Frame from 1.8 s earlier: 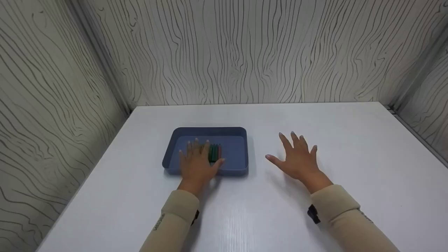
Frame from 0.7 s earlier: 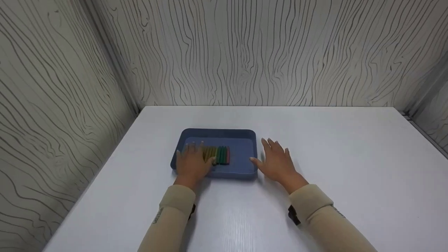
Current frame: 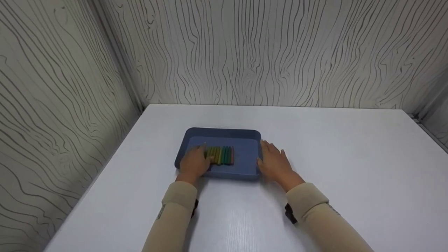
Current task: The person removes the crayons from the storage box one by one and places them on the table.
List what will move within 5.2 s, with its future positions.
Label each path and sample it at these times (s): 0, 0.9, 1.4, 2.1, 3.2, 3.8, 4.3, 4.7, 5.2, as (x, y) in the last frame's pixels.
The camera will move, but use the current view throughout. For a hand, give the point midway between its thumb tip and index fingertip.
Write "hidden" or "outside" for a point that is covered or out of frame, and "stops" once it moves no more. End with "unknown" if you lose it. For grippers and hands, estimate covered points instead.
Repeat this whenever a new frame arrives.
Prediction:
blue plastic tray: (220, 153) (226, 153) (240, 157) (258, 162) (283, 169) (291, 170) (295, 170) stops
yellow crayon: (209, 155) (209, 155) (229, 158) (246, 163) (265, 171) (266, 163) (247, 159) (242, 164) (243, 169)
left hand: (215, 156) (217, 162) (231, 168) (247, 175) (264, 183) (264, 171) (245, 169) (242, 173) (242, 177)
right hand: (265, 155) (273, 158) (289, 161) (309, 167) (335, 175) (342, 176) (347, 178) stops

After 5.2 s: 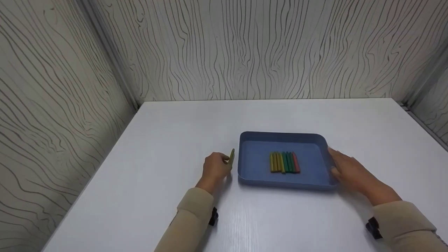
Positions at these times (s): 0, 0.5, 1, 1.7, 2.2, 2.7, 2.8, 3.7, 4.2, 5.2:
left hand: (234, 168) (235, 171) (234, 170) (229, 158) (232, 153) (240, 150) unknown

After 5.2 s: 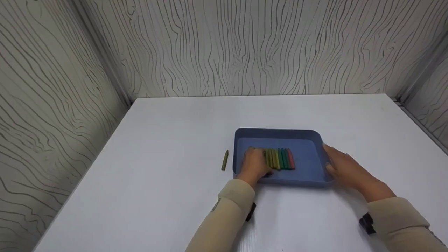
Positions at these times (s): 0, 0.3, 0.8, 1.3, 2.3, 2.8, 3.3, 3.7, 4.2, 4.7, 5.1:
yellow crayon: (267, 158) (268, 159) (266, 158) (264, 156) (229, 145) (221, 150) (220, 157) stops
left hand: (274, 168) (274, 166) (270, 165) (268, 165) (234, 154) (226, 159) (224, 164) (225, 167) (223, 166) (225, 159) (227, 154)

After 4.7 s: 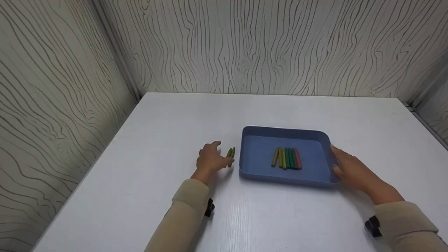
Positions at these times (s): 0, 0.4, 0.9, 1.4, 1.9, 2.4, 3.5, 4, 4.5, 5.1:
yellow crayon: (275, 157) (275, 157) (275, 157) (275, 157) (275, 157) (275, 157) (275, 156) (274, 155) (273, 153) (267, 145)
left hand: (231, 156) (234, 151) (241, 144) (259, 144) (271, 148) (277, 156) (279, 165) (279, 165) (277, 162) (271, 153)

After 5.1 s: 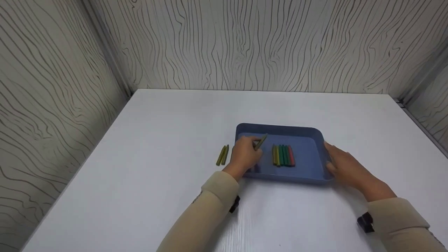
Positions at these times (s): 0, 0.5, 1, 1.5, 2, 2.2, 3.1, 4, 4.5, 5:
yellow crayon: (260, 143) (235, 138) (218, 144) (216, 151) (216, 154) stops
left hand: (265, 150) (239, 147) (223, 152) (219, 159) (219, 162) (219, 162) (227, 154) (246, 141) (263, 144) (273, 152)

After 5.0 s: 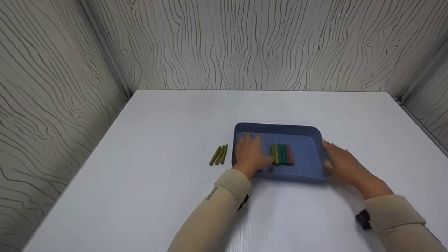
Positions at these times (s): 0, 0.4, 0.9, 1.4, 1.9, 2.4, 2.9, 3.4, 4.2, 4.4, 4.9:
yellow crayon: (273, 153) (273, 153) (273, 153) (273, 153) (271, 150) (271, 148) (259, 137) (238, 136) (213, 149) (213, 152) (212, 153)
left hand: (271, 151) (274, 155) (276, 159) (276, 163) (275, 161) (274, 158) (261, 149) (240, 148) (216, 160) stops

